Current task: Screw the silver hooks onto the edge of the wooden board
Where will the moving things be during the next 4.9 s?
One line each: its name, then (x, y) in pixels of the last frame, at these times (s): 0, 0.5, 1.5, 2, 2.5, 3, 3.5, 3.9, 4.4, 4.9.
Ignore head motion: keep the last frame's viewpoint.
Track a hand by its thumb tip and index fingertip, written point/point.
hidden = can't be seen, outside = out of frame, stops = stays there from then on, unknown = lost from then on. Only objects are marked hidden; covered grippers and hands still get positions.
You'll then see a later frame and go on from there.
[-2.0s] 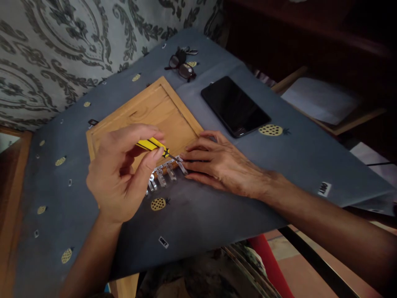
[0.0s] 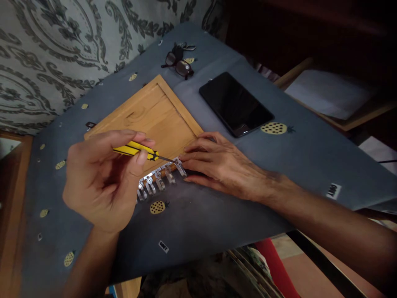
yellow and black screwdriver: hidden (144, 152) (143, 154) (143, 157) (146, 159) (144, 159) (144, 161) (121, 159) (133, 150) (128, 150)
right hand: (184, 178)/(179, 171) (183, 178)/(178, 170) (183, 177)/(176, 166) stops

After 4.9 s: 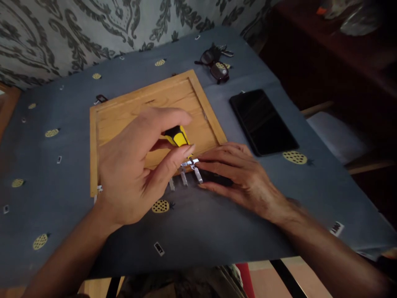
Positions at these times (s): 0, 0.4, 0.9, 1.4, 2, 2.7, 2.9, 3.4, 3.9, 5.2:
yellow and black screwdriver: (181, 142) (185, 145) (182, 142) (181, 144) (189, 146) (187, 154) (193, 156) (187, 150) (189, 155) (171, 143)
left hand: (192, 146)/(208, 123) (193, 150)/(215, 129) (183, 149)/(212, 124) (184, 147)/(209, 126) (195, 148)/(202, 138) (189, 160)/(228, 121) (207, 161)/(205, 147) (190, 157)/(205, 139) (211, 161)/(186, 155) (191, 143)/(182, 128)
right hand: (200, 181)/(193, 168) (200, 182)/(192, 168) (199, 183)/(194, 169) (199, 183)/(194, 169) (199, 184)/(194, 169) (199, 184)/(193, 169) (199, 184)/(194, 168) (198, 184)/(191, 169) (198, 185)/(193, 170) (200, 181)/(197, 160)

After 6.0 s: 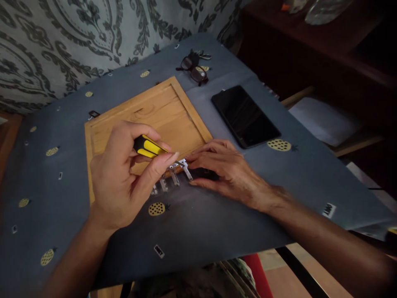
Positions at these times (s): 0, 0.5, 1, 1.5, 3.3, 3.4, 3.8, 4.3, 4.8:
yellow and black screwdriver: (156, 151) (163, 155) (166, 160) (165, 162) hidden (172, 155) (172, 158) stops
left hand: (172, 152)/(164, 141) (161, 158)/(176, 133) (168, 164)/(178, 144) (176, 167)/(172, 154) unknown

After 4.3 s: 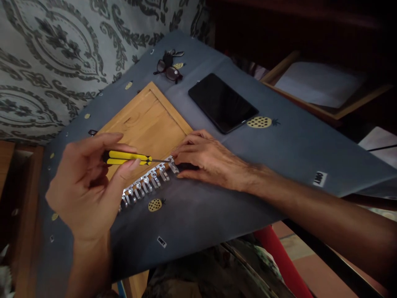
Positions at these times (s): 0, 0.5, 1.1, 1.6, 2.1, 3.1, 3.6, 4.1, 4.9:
yellow and black screwdriver: (136, 158) (137, 158) (126, 160) (133, 157) (134, 157) (137, 155) (138, 155) (136, 156) (139, 159)
left hand: (139, 161)/(115, 132) (137, 159)/(129, 136) (125, 161)/(109, 145) (130, 157)/(126, 143) (132, 158)/(128, 141) (135, 160)/(134, 142) (141, 159)/(135, 149) (144, 157)/(137, 145) (145, 168)/(144, 146)

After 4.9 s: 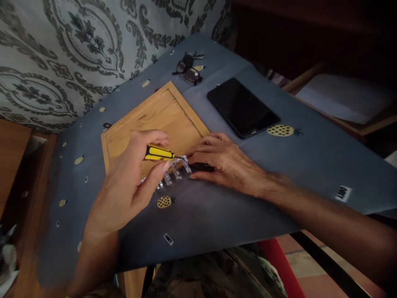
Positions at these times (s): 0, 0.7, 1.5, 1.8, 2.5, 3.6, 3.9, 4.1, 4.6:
yellow and black screwdriver: (163, 153) (152, 152) (159, 150) stops
left hand: (167, 163)/(170, 141) (159, 150)/(148, 144) (165, 150)/(158, 140) unknown

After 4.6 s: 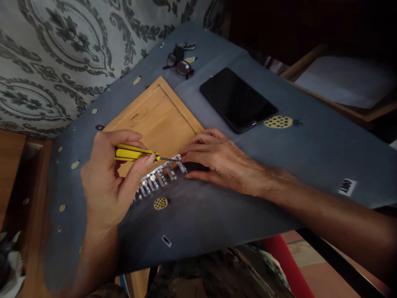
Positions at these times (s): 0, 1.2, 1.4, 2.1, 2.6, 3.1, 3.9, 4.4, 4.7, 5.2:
left hand: (143, 153)/(138, 134) (144, 154)/(138, 136) (149, 156)/(139, 138) (150, 156)/(148, 130) (155, 158)/(149, 136) unknown
right hand: (184, 172)/(178, 167) (184, 172)/(180, 166) (185, 171)/(179, 167) (184, 173)/(179, 165) (185, 172)/(179, 164) (185, 173)/(178, 162) (185, 171)/(174, 153) (185, 170)/(173, 151) (185, 170)/(174, 149) (185, 174)/(175, 161)

